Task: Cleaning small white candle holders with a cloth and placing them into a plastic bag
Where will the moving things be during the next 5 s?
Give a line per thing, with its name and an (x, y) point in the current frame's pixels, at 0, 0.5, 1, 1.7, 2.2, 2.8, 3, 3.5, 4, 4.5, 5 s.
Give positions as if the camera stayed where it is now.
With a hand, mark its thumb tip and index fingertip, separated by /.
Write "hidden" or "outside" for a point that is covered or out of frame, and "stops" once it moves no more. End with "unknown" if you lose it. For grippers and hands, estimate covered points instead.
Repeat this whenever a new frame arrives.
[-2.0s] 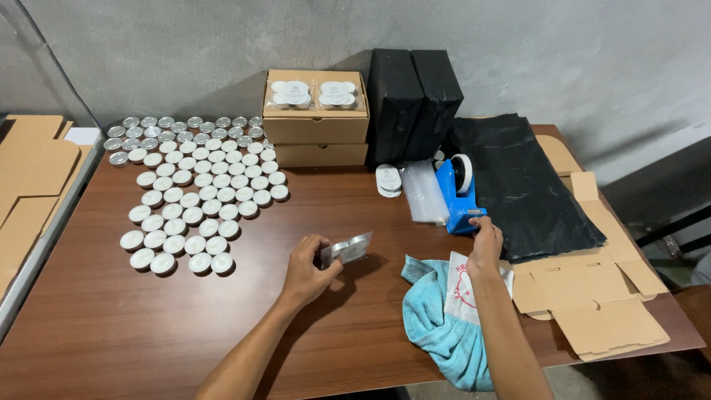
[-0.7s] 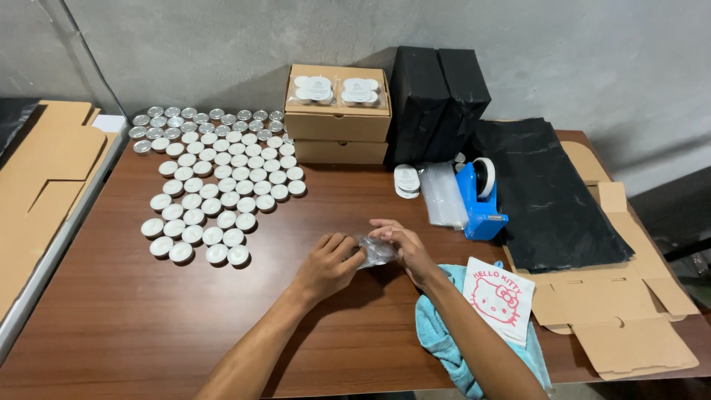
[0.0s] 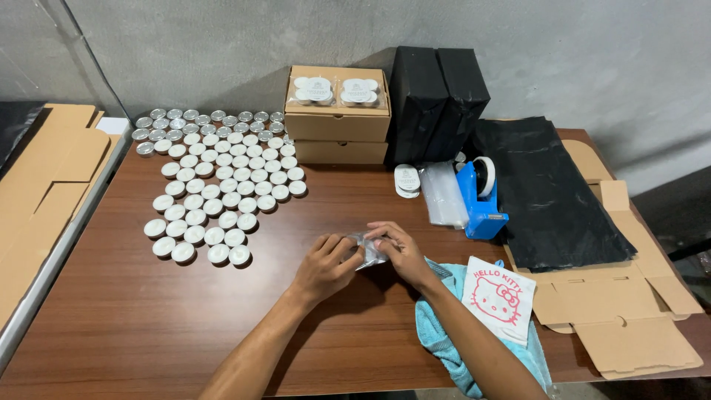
clear plastic bag of white candles: (370, 249) (370, 247) (368, 245) (370, 244) (373, 235) (371, 188) (372, 181) stops
left hand: (351, 253)/(360, 251) (350, 254)/(358, 251) (356, 251)/(352, 245) (348, 245)/(341, 225) (342, 237)/(340, 233) (336, 238)/(340, 234) stops
right hand: (374, 243)/(367, 236) (372, 243)/(369, 222) (370, 254)/(366, 238) (376, 245)/(384, 218) (374, 257)/(373, 241) (361, 218)/(368, 194) (361, 208)/(370, 184) (359, 203)/(369, 180) (363, 211)/(379, 178) (416, 261)/(430, 259) (433, 277)/(439, 266)

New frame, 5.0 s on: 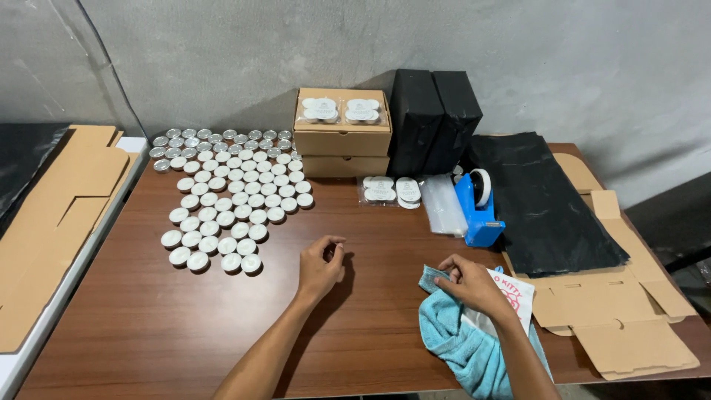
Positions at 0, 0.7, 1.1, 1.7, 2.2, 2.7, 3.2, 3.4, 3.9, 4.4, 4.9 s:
turquoise Hello Kitty towel: (467, 331) (439, 323) (430, 316) stops
small white tealight candle holder: (258, 232) (271, 230) (279, 229) (337, 238) (369, 244) (372, 251) stops
left hand: (339, 246)/(345, 243) (285, 231)/(269, 224) (286, 235)/(274, 234) (342, 252)/(326, 238) (375, 253)/(365, 235) (376, 261)/(368, 245) stops
right hand: (436, 282)/(441, 272) (391, 256)/(388, 252) (374, 253)/(372, 249) (379, 247)/(377, 241) (389, 250)/(376, 240) (378, 261)/(374, 240) stops

